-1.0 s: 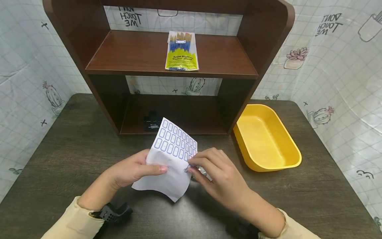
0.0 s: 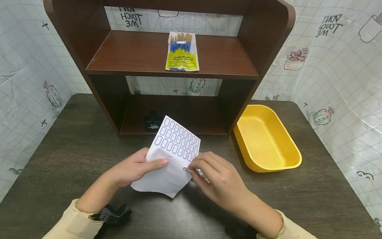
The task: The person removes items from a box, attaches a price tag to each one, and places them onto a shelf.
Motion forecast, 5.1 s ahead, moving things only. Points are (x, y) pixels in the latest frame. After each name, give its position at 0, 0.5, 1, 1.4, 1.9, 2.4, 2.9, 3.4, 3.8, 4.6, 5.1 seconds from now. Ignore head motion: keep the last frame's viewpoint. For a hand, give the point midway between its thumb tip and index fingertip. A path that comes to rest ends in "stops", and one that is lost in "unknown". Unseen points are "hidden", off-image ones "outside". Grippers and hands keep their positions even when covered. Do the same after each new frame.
white sheet of blue-bordered labels: (168, 158) (165, 165) (154, 171) (141, 173) stops
small blue-bordered price tag sticker: (186, 169) (185, 173) (189, 172) (195, 172) (194, 174) (195, 173) (194, 174) (198, 176) (202, 176) (201, 178) (200, 179)
left hand: (178, 159) (174, 162) (163, 162) (154, 162) (146, 162) (144, 162) (147, 157) (171, 155) (189, 159) (203, 161) (203, 164)
right hand: (196, 169) (196, 172) (200, 172) (203, 173) (204, 174) (207, 175) (206, 175) (209, 177) (211, 177) (212, 181) (211, 181)

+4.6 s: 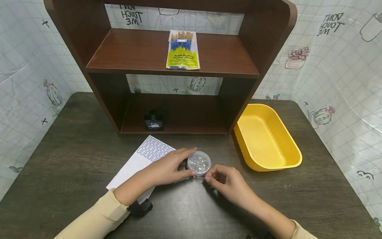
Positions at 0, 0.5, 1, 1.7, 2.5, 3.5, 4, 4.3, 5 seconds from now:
left hand: (203, 160) (203, 163) (204, 162) (204, 163) (204, 163) (195, 160) (153, 131) (129, 120) (121, 107)
right hand: (212, 180) (212, 180) (211, 180) (214, 174) (210, 164) (206, 165) stops

